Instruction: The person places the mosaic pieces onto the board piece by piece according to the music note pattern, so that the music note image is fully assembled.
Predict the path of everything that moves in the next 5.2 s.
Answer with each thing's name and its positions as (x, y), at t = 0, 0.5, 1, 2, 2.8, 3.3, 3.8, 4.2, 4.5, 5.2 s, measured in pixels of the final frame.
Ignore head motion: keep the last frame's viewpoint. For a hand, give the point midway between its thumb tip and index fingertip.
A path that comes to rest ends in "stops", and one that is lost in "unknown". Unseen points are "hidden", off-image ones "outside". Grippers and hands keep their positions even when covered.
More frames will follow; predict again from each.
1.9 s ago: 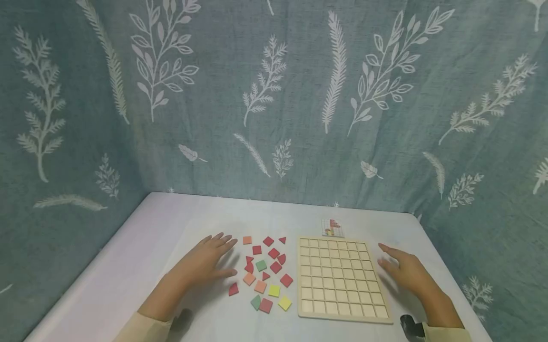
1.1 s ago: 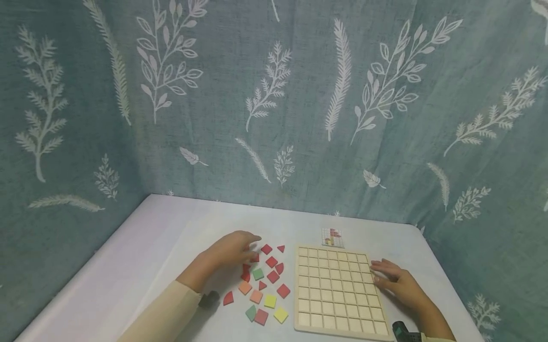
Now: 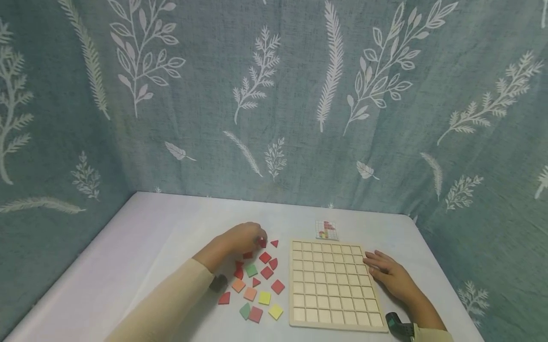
red square mosaic tile: (262, 243) (276, 237) (298, 240) (327, 246) stops
left hand: (258, 245) (271, 238) (293, 241) (321, 246) (317, 248) (293, 245) (270, 244) (261, 243) (269, 245) (284, 239)

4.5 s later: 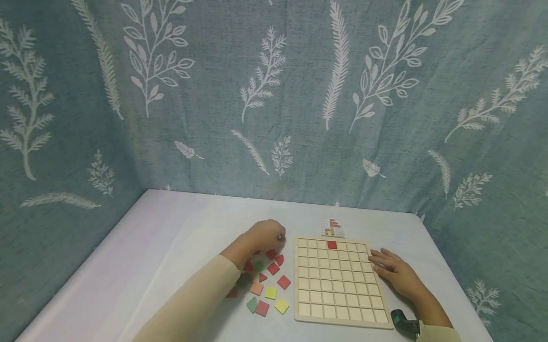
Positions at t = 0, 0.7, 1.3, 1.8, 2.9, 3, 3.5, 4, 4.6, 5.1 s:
red triangle mosaic tile: (281, 239) (285, 237) (288, 235) (304, 231) (342, 244) stops
left hand: (275, 242) (289, 237) (283, 238) (298, 234) (335, 245) (334, 246) (333, 248) (327, 244) (307, 242) (290, 246)

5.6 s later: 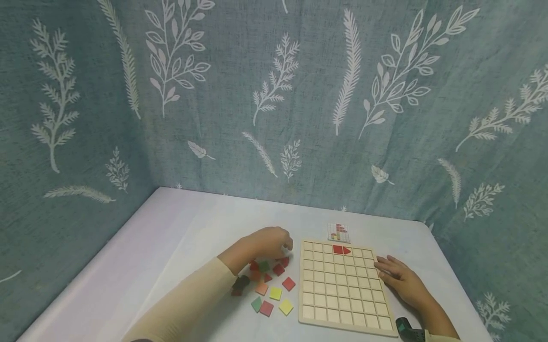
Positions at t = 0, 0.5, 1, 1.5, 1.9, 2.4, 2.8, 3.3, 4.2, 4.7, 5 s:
red square mosaic tile: (278, 258) (278, 256) (278, 251) (292, 244) (306, 246) (323, 251) (335, 255) (340, 258) stops
left hand: (281, 252) (272, 258) (272, 254) (286, 245) (300, 247) (316, 252) (327, 256) (333, 258) (333, 261) (331, 261) (328, 261)

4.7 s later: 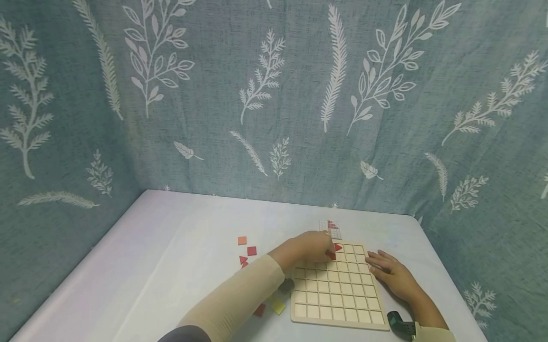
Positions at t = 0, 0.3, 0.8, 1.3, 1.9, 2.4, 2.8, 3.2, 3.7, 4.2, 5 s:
red square mosaic tile: (252, 251) (252, 251) (252, 251) hidden hidden (251, 249) (263, 245) (284, 241) (313, 245) (335, 249) (343, 253)
left hand: (323, 259) (319, 258) (308, 250) (279, 242) (254, 245) (247, 254) (258, 249) (280, 245) (308, 251) (328, 255) (336, 259)

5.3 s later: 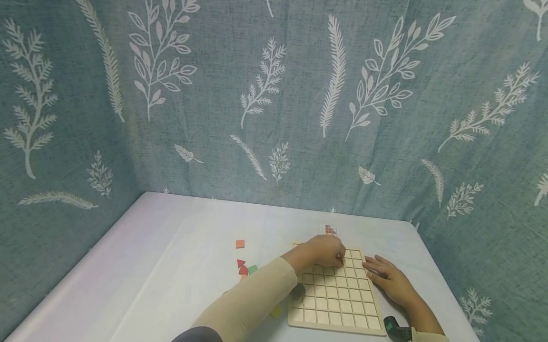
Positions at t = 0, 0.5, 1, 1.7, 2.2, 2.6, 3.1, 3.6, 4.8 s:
red triangle mosaic tile: (241, 263) (241, 263) (241, 263) hidden hidden hidden hidden (242, 261) (269, 248)
left hand: (333, 264) (330, 264) (321, 260) (297, 259) (277, 255) (266, 259) (248, 258) (238, 262) (264, 253)

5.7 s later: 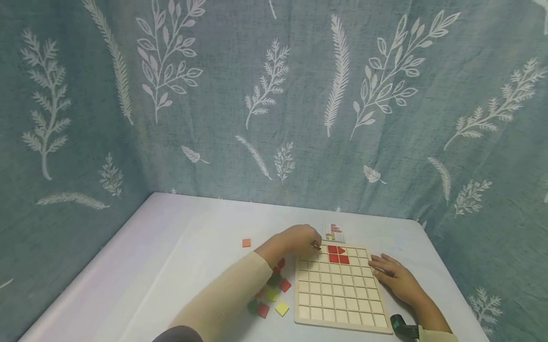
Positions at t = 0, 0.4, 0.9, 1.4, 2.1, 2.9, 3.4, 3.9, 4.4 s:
red triangle mosaic tile: (318, 247) (336, 248) (352, 255) (357, 257) (355, 259) stops
left hand: (310, 250) (328, 253) (343, 258) (348, 261) (344, 261) (336, 258) (314, 254) (295, 258) (287, 268)

